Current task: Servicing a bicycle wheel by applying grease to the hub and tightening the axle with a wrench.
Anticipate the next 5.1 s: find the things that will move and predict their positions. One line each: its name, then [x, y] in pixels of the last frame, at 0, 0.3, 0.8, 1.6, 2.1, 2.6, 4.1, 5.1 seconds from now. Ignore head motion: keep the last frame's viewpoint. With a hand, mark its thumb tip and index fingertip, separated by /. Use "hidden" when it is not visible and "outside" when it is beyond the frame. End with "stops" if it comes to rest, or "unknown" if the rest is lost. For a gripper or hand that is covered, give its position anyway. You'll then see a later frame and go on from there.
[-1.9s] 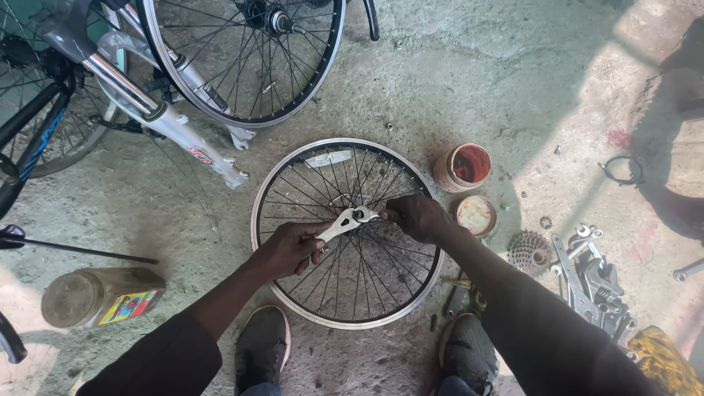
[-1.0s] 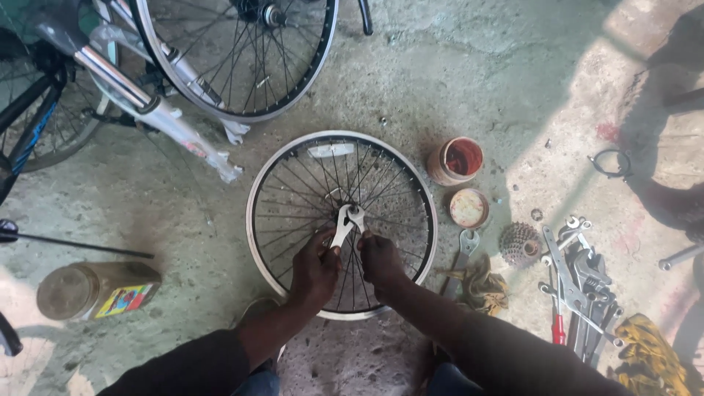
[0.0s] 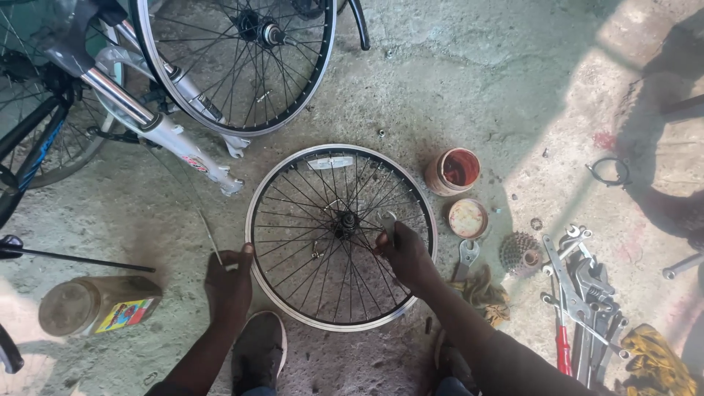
tireless bicycle wheel with white reflector: [341, 235] [340, 230] [363, 228] [364, 226] [363, 228] [365, 226] [360, 227] [331, 234]
flat cone wrench with dark grip: [216, 251] [244, 232] [286, 228] [289, 227] [287, 229] [290, 226] [283, 229] [233, 249]
small silver open-end spanner: [393, 233] [398, 223] [426, 218] [430, 211] [430, 213] [433, 212] [419, 219] [402, 244]
left hand: [248, 249]/[243, 262] [260, 250]/[267, 250] [318, 262]/[310, 258] [322, 258]/[318, 251] [321, 258]/[317, 252] [321, 254]/[320, 250] [315, 253]/[314, 252] [246, 251]/[251, 251]
right hand: [381, 244]/[380, 245] [377, 232]/[383, 229] [416, 213]/[418, 234] [416, 218]/[423, 227] [415, 218]/[420, 224] [415, 216]/[418, 228] [412, 215]/[412, 225] [385, 240]/[402, 250]

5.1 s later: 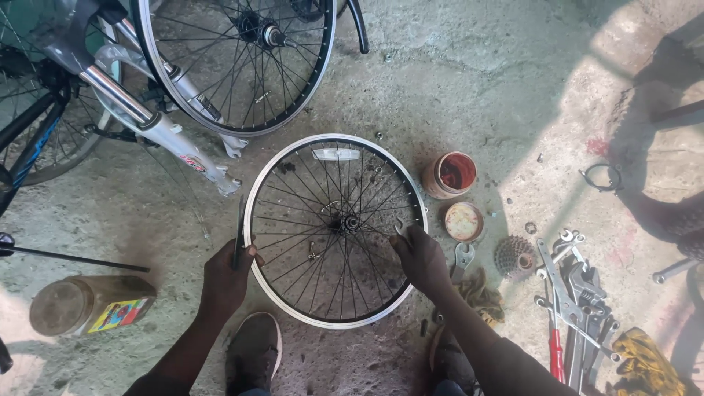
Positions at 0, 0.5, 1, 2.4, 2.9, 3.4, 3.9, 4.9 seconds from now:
flat cone wrench with dark grip: [239, 244] [296, 234] [322, 239] [331, 230] [331, 228] [331, 226] [331, 221] [341, 225]
small silver open-end spanner: [406, 241] [414, 246] [415, 246] [385, 241] [371, 235] [376, 231] [375, 224] [403, 219]
left hand: [251, 246]/[256, 246] [283, 253]/[290, 229] [312, 254]/[321, 232] [340, 235]/[342, 212] [338, 236]/[341, 208] [327, 236]/[329, 208] [321, 225]/[315, 205] [342, 228]/[352, 194]
right hand: [389, 237]/[406, 248] [398, 243]/[411, 250] [398, 244]/[410, 251] [376, 237]/[376, 254] [368, 227]/[359, 238] [372, 238]/[374, 226] [380, 231]/[374, 223] [397, 220]/[404, 220]

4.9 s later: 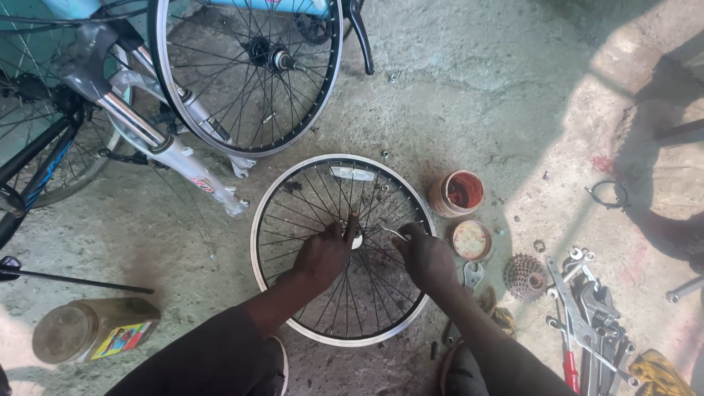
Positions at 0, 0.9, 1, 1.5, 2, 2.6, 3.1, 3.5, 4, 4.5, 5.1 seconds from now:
tireless bicycle wheel with white reflector: [344, 249] [315, 229] [318, 233] [324, 238] [332, 235] [357, 245] [341, 276] [353, 190] [401, 189] [407, 193] [385, 196]
flat cone wrench with dark grip: [341, 244] [311, 303] [312, 304] [314, 310] [315, 315] [265, 305] [226, 297] [197, 291] [340, 233] [352, 259] [347, 258]
small silver open-end spanner: [403, 238] [407, 254] [408, 254] [403, 262] [388, 272] [423, 237] [484, 179] [483, 192] [498, 229] [491, 243] [452, 279]
left hand: [342, 247]/[351, 214] [328, 231]/[346, 238] [331, 234]/[351, 239] [335, 238]/[353, 246] [332, 239]/[345, 248] [331, 232]/[332, 235] [288, 262]/[306, 260] [187, 246]/[206, 224] [337, 224]/[339, 200] [362, 224]/[371, 200] [340, 209]/[352, 229]
right hand: [397, 239]/[404, 239] [402, 245]/[395, 261] [403, 244]/[396, 261] [399, 246]/[392, 265] [393, 250]/[382, 270] [440, 244]/[487, 215] [419, 245]/[410, 210] [433, 191]/[449, 178] [429, 236]/[449, 231] [411, 246]/[440, 239] [378, 276]/[414, 267]

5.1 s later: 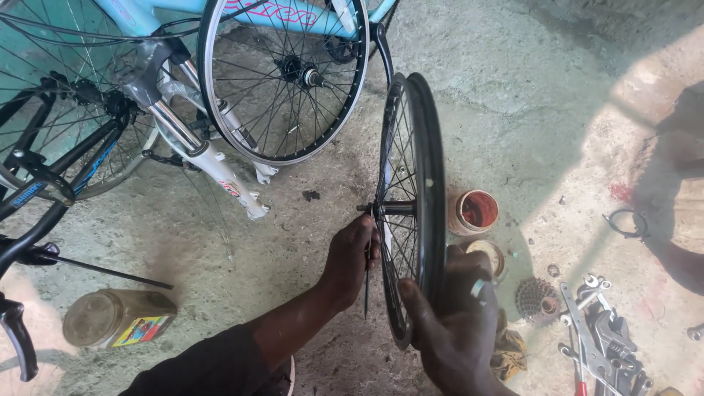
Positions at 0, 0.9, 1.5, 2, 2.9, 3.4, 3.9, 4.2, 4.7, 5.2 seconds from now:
tireless bicycle wheel with white reflector: [410, 209] [322, 250] [331, 261] [327, 260] [341, 259] [367, 264] [376, 273] stops
flat cone wrench with dark grip: [368, 267] [345, 298] [345, 311] [345, 309] [352, 326] [225, 303] [339, 295] [336, 287] [348, 281] [347, 251]
small silver open-end spanner: [475, 290] [416, 268] [420, 255] [412, 265] [406, 267] [414, 266] [418, 274] stops
left hand: [364, 219]/[375, 239] [340, 236]/[365, 231] [347, 250]/[359, 258] [345, 250]/[353, 250] [339, 272]/[365, 286] [240, 304]/[246, 296] [336, 309]/[347, 277] [336, 297]/[341, 275] [352, 290]/[346, 281] [348, 259]/[352, 250]
right hand: [403, 284]/[437, 277] [403, 256]/[406, 266] [400, 255]/[398, 263] [398, 254]/[399, 272] [382, 273]/[394, 254] [393, 276]/[402, 255] [392, 280]/[399, 261] [394, 281]/[399, 260] [389, 284]/[398, 262] [389, 286]/[399, 263]

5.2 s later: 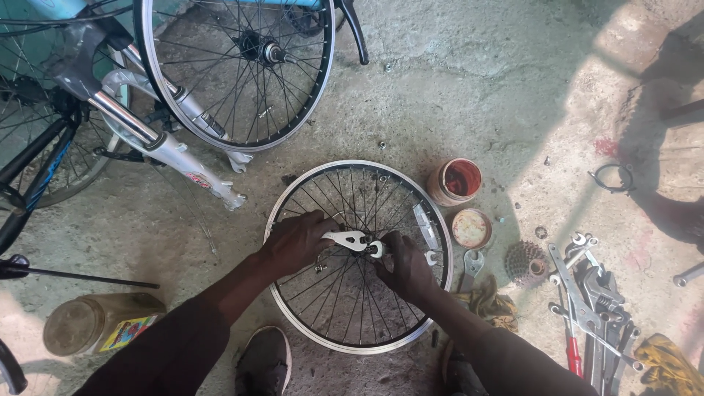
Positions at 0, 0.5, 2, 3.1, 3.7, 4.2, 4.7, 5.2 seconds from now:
flat cone wrench with dark grip: [327, 235] [331, 214] [343, 272] [345, 279] [340, 270] [334, 229] [334, 230] [346, 276]
small silver open-end spanner: [403, 253] [403, 253] [425, 254] [460, 296] [447, 306] [446, 301] [456, 300] [406, 267]
left hand: [328, 243]/[332, 233] [337, 221]/[345, 223] [338, 285]/[338, 285] [341, 292]/[339, 296] [335, 286]/[337, 271] [321, 229]/[341, 225] [328, 234]/[343, 223] [341, 282]/[351, 262]
right hand: [374, 267]/[382, 243] [373, 266]/[382, 241] [420, 249]/[416, 254] [447, 285]/[454, 301] [429, 296]/[443, 305] [432, 295]/[444, 296] [447, 289]/[459, 277] [399, 265]/[400, 264]

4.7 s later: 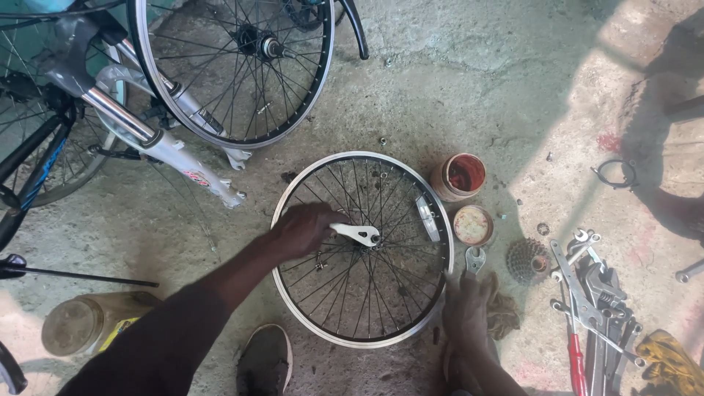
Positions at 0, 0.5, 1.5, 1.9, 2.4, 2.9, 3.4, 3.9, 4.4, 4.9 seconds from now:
flat cone wrench with dark grip: [336, 228] [347, 273] [364, 272] [352, 266] [346, 262] [346, 263] [350, 266] [356, 268] [361, 263] [332, 271]
small silver open-end spanner: [458, 298] [408, 264] [383, 262] [393, 256] [399, 234] [396, 233] [399, 239] [398, 246] [395, 242] [420, 257]
left hand: [329, 232]/[345, 221] [343, 279]/[353, 259] [362, 280]/[364, 276] [350, 272]/[358, 270] [340, 264]/[352, 268] [342, 264]/[351, 269] [345, 266]/[354, 271] [353, 269]/[364, 283] [355, 263]/[368, 287] [350, 293]/[351, 255]
right hand: [449, 287]/[461, 275] [400, 262]/[401, 261] [376, 256]/[376, 271] [390, 257]/[392, 264] [388, 227]/[392, 230] [388, 233]/[392, 235] [390, 240]/[398, 241] [388, 245]/[402, 254] [383, 238]/[395, 248] [397, 265]/[396, 265]

